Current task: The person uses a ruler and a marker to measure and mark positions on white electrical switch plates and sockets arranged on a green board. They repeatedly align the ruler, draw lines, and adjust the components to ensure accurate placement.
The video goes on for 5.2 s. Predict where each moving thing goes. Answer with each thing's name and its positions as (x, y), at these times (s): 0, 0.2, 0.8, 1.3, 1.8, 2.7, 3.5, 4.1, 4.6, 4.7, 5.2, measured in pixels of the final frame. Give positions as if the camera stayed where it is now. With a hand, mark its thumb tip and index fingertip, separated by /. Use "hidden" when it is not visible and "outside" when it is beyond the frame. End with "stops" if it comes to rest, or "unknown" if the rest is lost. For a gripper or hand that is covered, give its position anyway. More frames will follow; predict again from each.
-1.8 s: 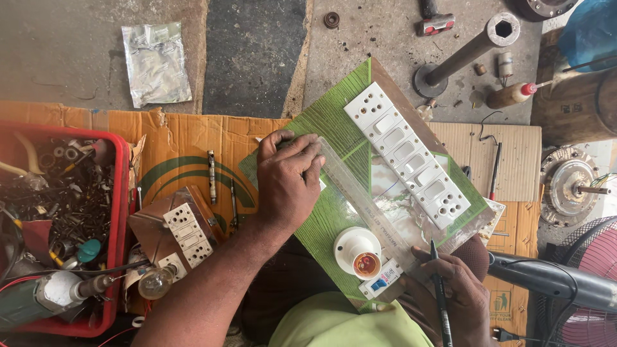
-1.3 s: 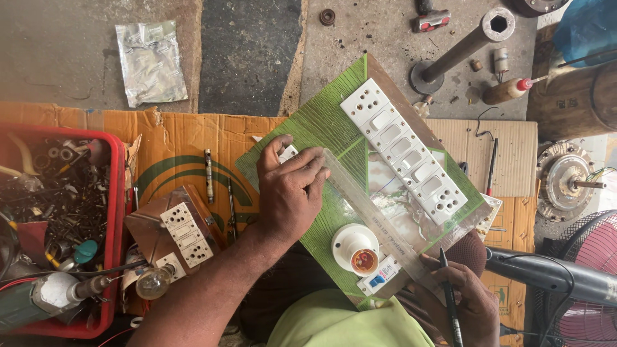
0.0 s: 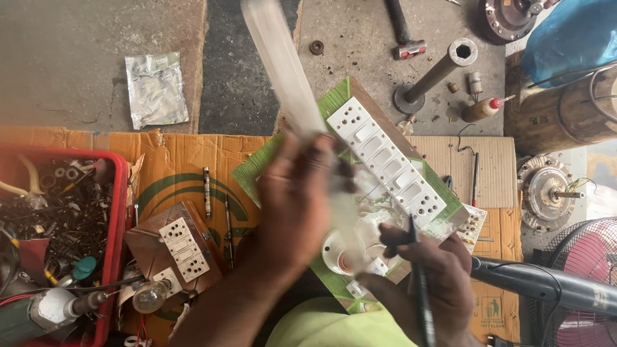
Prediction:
clear plastic ruler: (310, 130) (267, 192) (306, 246) (299, 248) (299, 250) (290, 244) stops
black marker with blue end: (421, 284) (488, 273) (403, 231) (384, 236) stops
left hand: (324, 137)/(335, 134) (283, 194)/(290, 185) (318, 242)/(316, 241) (312, 250)/(286, 251) (310, 253)/(290, 262) (300, 249)/(289, 255) stops
right hand: (370, 285)/(409, 252) (439, 261)/(465, 228) (375, 216)/(383, 202) (358, 218)/(367, 210) (358, 217)/(367, 208) (365, 221)/(363, 206) (364, 223)/(363, 209) (365, 217)/(364, 209) stops

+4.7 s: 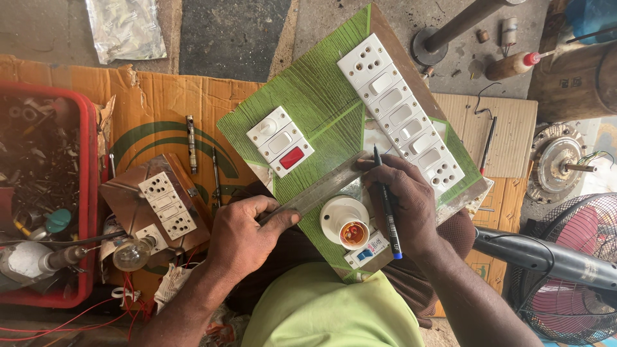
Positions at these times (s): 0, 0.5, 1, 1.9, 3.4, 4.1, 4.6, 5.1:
black marker with blue end: (387, 202) (387, 203) (385, 202) (387, 201) (386, 204) (386, 203) (454, 185) (427, 178)
right hand: (367, 186)/(368, 175) (367, 182)/(369, 176) (366, 184)/(368, 176) (367, 182)/(369, 176) (367, 185)/(367, 176) (369, 184)/(368, 179) (420, 165)/(412, 151) (389, 172)/(392, 159)

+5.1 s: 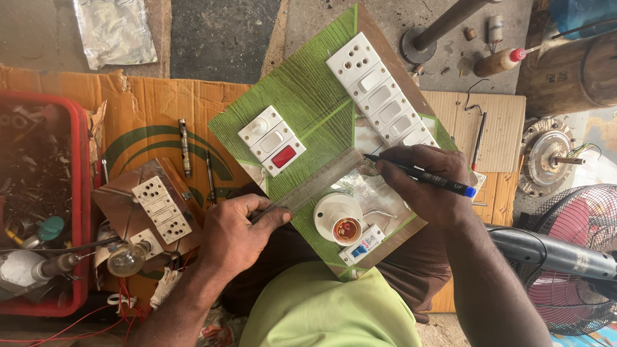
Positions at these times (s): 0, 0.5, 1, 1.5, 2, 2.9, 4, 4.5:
clear plastic ruler: (277, 208) (278, 207) (280, 206) (280, 206) (279, 206) (278, 206) (216, 137) (269, 32)
black marker with blue end: (420, 174) (420, 175) (420, 174) (420, 174) (418, 173) (417, 173) (521, 164) (521, 162)
left hand: (287, 214)/(278, 214) (289, 213)/(280, 214) (289, 213)/(281, 215) (290, 212)/(283, 213) (289, 212)/(282, 214) (287, 212)/(281, 214) (217, 138)/(219, 131) (307, 47)/(296, 30)
right hand: (383, 170)/(385, 157) (382, 168)/(386, 156) (383, 168)/(385, 156) (384, 170)/(386, 156) (383, 168)/(385, 156) (380, 169)/(381, 156) (497, 132)/(504, 123) (478, 136)/(507, 101)

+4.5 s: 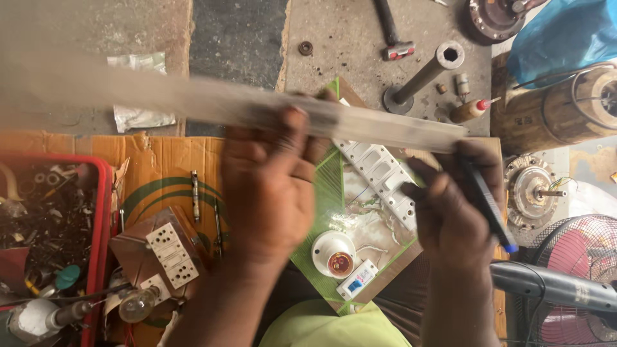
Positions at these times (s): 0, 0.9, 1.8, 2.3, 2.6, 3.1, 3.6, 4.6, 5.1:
clear plastic ruler: (265, 109) (201, 106) (233, 209) (256, 159) (298, 172) (310, 171) (313, 172) (318, 169) (320, 172)
black marker with blue end: (485, 200) (470, 70) (415, 186) (445, 219) (388, 256) (384, 270) (390, 272) (396, 268) (499, 245)
left hand: (292, 123)/(285, 111) (264, 158)/(267, 157) (235, 210)/(222, 203) (256, 161)/(248, 153) (297, 168)/(277, 150) (286, 152)/(236, 93) (289, 152)/(246, 97) (296, 155)/(255, 103) (268, 125)/(251, 114)
right hand: (445, 179)/(467, 149) (391, 61)/(423, 21) (382, 177)/(394, 163) (401, 209)/(421, 185) (365, 239)/(374, 232) (364, 252)/(369, 246) (362, 257)/(373, 245) (375, 250)/(384, 241) (474, 217)/(498, 217)

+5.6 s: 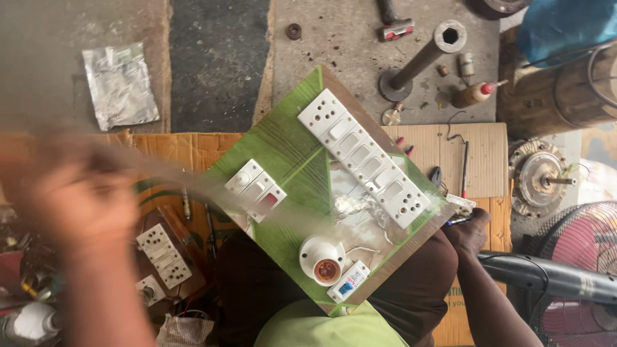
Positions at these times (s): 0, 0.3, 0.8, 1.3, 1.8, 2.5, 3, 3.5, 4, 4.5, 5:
clear plastic ruler: (183, 178) (120, 273) (251, 298) (249, 306) (250, 278) stops
black marker with blue end: (461, 220) (462, 216) (557, 218) (473, 184) (515, 225) (362, 76) (339, 56) (361, 76) (358, 52) (363, 43) (354, 59)
green switchboard with white fittings: (328, 191) (328, 191) (328, 191) (328, 191) (328, 191) (323, 207) (327, 196) stops
white switch-socket plate with brass terminals: (460, 205) (463, 206) (541, 200) (430, 163) (476, 212) (319, 63) (293, 63) (303, 81) (288, 75) (295, 62) (297, 77)
left hand: (96, 141)/(85, 126) (87, 219)/(82, 206) (255, 236)/(256, 225) (250, 249)/(241, 229) (283, 182)/(243, 127) (310, 137)/(297, 87) (287, 101)/(292, 89) (285, 110)/(292, 92) (280, 101)/(286, 86) (306, 115)/(283, 76) (303, 113)/(306, 104)
right hand: (435, 205)/(476, 203) (436, 206)/(480, 203) (505, 201)/(567, 197) (403, 198)/(475, 142) (443, 222)/(514, 171) (296, 88)/(359, 21) (297, 90)/(311, 29) (330, 93)/(328, 61) (318, 73)/(311, 38) (315, 73)/(322, 26) (316, 89)/(316, 54)

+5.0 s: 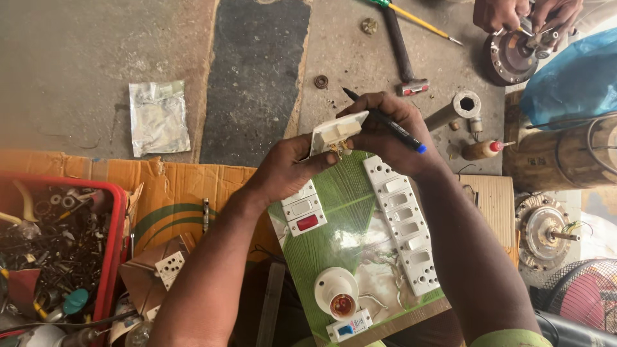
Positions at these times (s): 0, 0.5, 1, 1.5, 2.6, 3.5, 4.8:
black marker with blue end: (386, 120) (386, 128) (417, 160) (393, 169) (381, 168) (379, 167) (371, 159)
white switch-socket plate with brass terminals: (337, 134) (338, 137) (328, 137) (321, 140) (322, 144) (321, 145) (312, 147)
left hand: (334, 161)/(335, 151) (341, 153)/(336, 153) (337, 152)/(336, 147) (328, 156)/(329, 157) (329, 162)/(333, 158) (328, 163)/(330, 158) (317, 162)/(320, 151)
right hand: (348, 141)/(352, 113) (350, 146)/(351, 116) (404, 147)/(392, 135) (370, 160)/(367, 153) (360, 163)/(359, 152) (358, 162)/(357, 151) (354, 154)/(352, 147)

